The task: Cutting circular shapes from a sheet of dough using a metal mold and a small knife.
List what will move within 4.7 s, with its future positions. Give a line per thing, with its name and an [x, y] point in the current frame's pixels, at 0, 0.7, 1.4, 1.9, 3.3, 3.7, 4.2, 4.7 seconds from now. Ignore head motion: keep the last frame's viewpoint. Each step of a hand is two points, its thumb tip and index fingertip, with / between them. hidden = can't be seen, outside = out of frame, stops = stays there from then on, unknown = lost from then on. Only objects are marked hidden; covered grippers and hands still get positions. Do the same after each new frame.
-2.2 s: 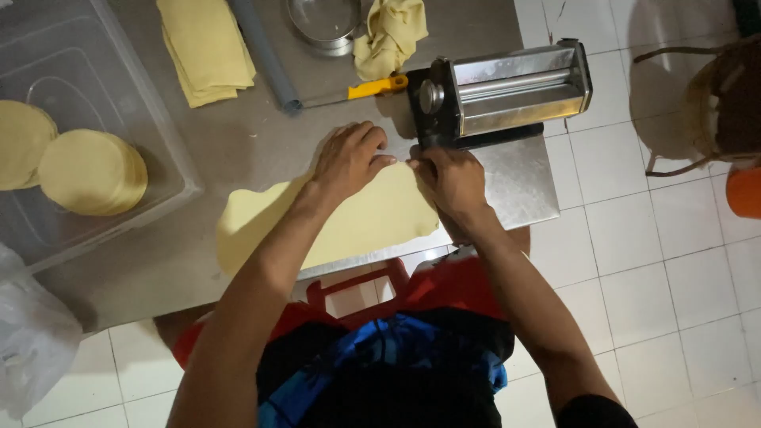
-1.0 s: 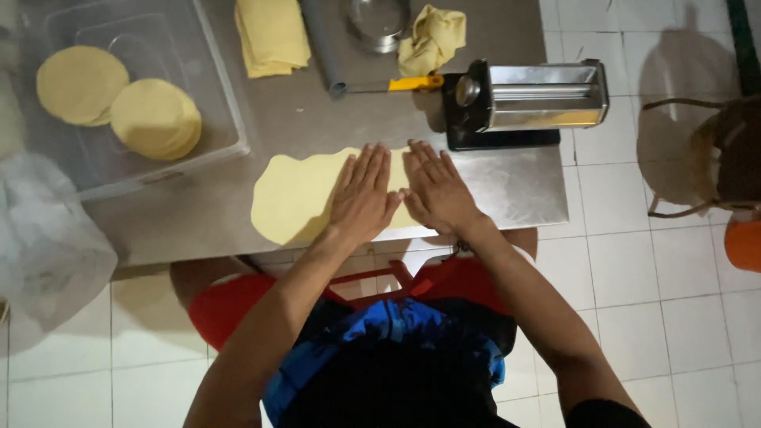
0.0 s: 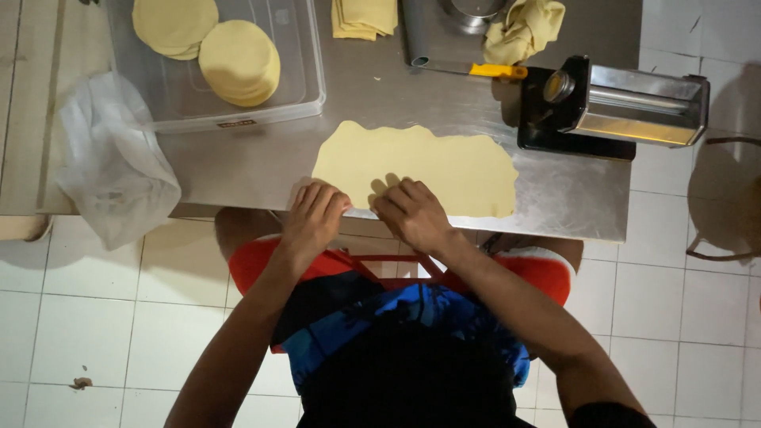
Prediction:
left hand: [349, 202]/[346, 206] [344, 204]/[346, 203] [343, 217]/[342, 219] [359, 242]/[362, 227] [402, 203]/[398, 208] [405, 203]/[403, 205] [401, 210]/[402, 216] [404, 217]/[404, 221]
right hand: [377, 209]/[377, 205] [366, 200]/[367, 206] [364, 218]/[365, 220] [377, 251]/[366, 240] [415, 211]/[422, 203] [420, 207]/[422, 204] [431, 214]/[422, 213] [433, 223]/[422, 221]

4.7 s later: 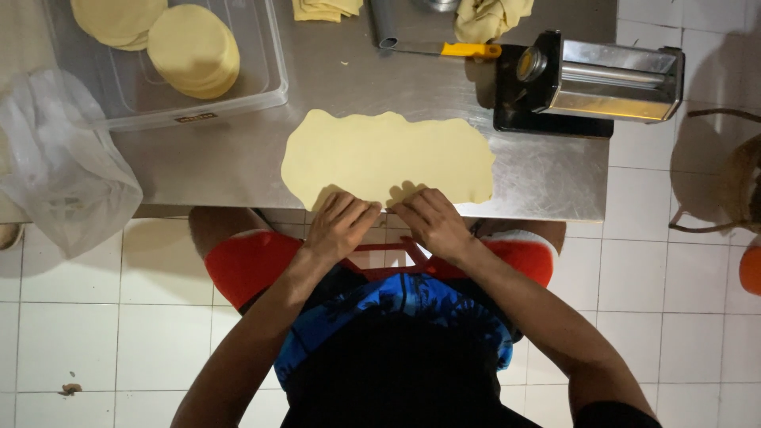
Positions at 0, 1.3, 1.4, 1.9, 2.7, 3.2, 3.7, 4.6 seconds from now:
left hand: [376, 207]/[376, 212] [434, 205]/[436, 200] [432, 205]/[434, 199] [447, 200]/[443, 192] [452, 208]/[448, 210] [450, 209]/[447, 217] [451, 205]/[452, 207] [431, 210]/[429, 214]
right hand: [408, 212]/[396, 210] [464, 202]/[470, 195] [467, 199]/[471, 193] [472, 191]/[475, 190] [490, 201]/[478, 199] [489, 206]/[483, 205] [467, 197]/[465, 197] [477, 214]/[466, 211]

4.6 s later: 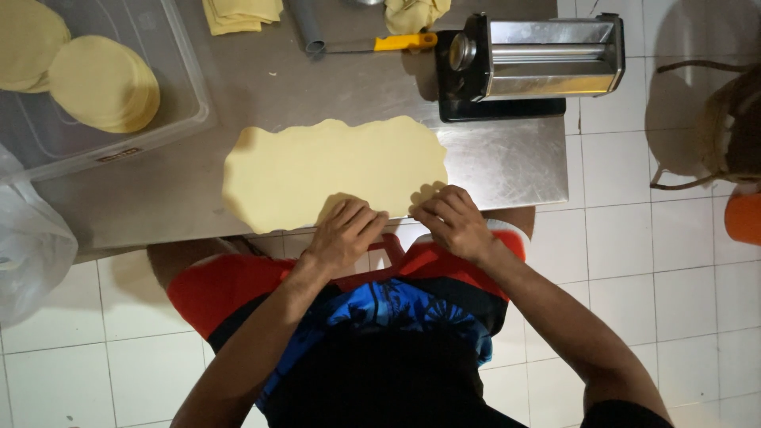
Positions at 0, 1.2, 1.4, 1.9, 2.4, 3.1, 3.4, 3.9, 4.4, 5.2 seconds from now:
round metal ring mold: hidden outside outside hidden hidden [246, 182] [257, 181] [258, 184] [252, 178] [253, 177]
left hand: [380, 218]/[379, 221] [423, 254]/[429, 224] [439, 278]/[445, 250] [294, 277]/[292, 267] [225, 251]/[227, 243] [215, 195]/[209, 185] [221, 191]/[215, 178] [181, 185]/[184, 178] [171, 183]/[174, 178] [168, 182]/[168, 178]
right hand: [425, 216]/[416, 214] [427, 234]/[430, 199] [437, 211]/[430, 176] unknown

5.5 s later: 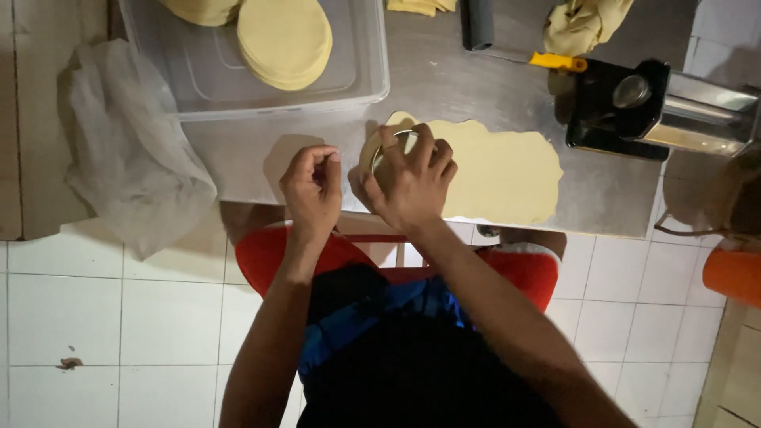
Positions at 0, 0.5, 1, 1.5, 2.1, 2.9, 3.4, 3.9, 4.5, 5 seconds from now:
round metal ring mold: [403, 164] [404, 166] [513, 182] [486, 179] [488, 175] [482, 170] stops
right hand: [363, 178]/[383, 132] [367, 181]/[380, 135] [526, 181]/[538, 143] [448, 200]/[476, 145] [501, 165]/[522, 133] [445, 179]/[465, 136] [443, 174]/[468, 135] [440, 180]/[462, 139] [443, 173]/[472, 133] [443, 185]/[462, 137]

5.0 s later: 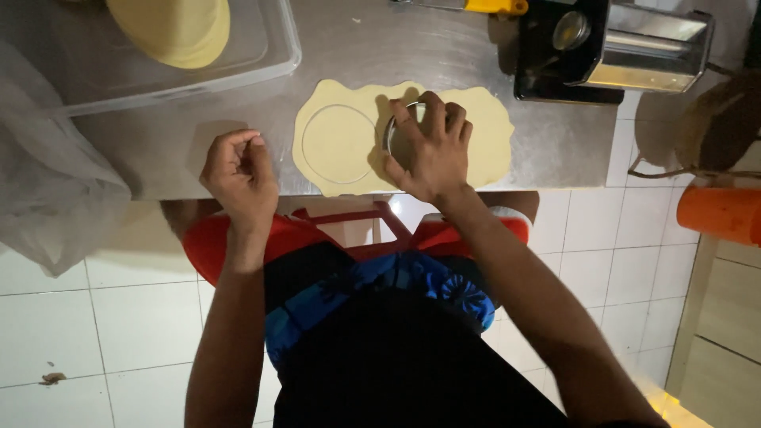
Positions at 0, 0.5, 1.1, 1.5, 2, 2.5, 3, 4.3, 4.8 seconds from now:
round metal ring mold: [421, 136] [421, 136] [492, 134] [511, 148] [506, 144] [508, 145] [499, 143] [608, 149] [608, 149]
left hand: [253, 135]/[258, 135] [254, 135]/[257, 135] [256, 137]/[257, 135] [260, 134]/[261, 135] [255, 135]/[260, 134] [263, 136]/[267, 132] [269, 138]/[274, 136] [532, 139]/[524, 131] [534, 140]/[533, 139]
right hand: [382, 156]/[394, 102] [383, 147]/[407, 96] [488, 133]/[516, 84] [480, 163]/[509, 112] [469, 173]/[507, 108] [532, 166]/[582, 118] [536, 150]/[533, 142] [518, 168]/[523, 158] [514, 164]/[519, 153]

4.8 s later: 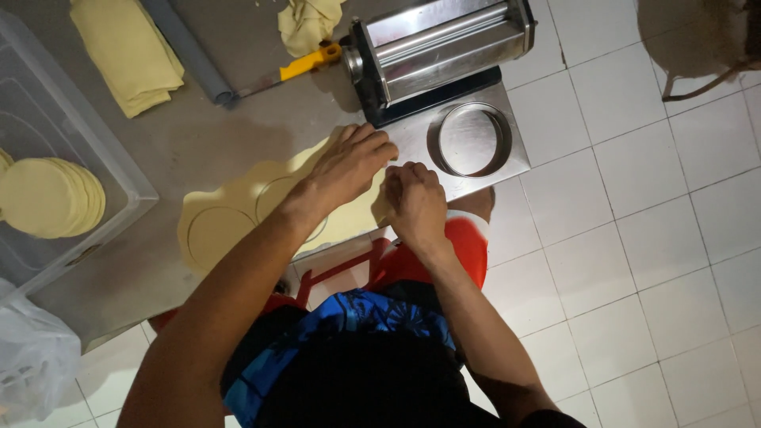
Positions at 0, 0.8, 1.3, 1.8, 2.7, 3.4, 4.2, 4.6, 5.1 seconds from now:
left hand: [389, 164]/[385, 164] [387, 164]/[379, 165] [395, 167]/[385, 164] [379, 161]/[373, 158] [393, 147]/[392, 148] [400, 146]/[398, 143] [403, 139]/[401, 136] [395, 141]/[396, 129] [372, 183]/[374, 149]
right hand: [386, 192]/[390, 179] [382, 185]/[390, 181] [382, 194]/[390, 187] [398, 190]/[400, 181] [409, 192]/[408, 186] [401, 188]/[404, 184] [406, 171]/[410, 170] [398, 181]/[390, 164] [403, 185]/[391, 150]

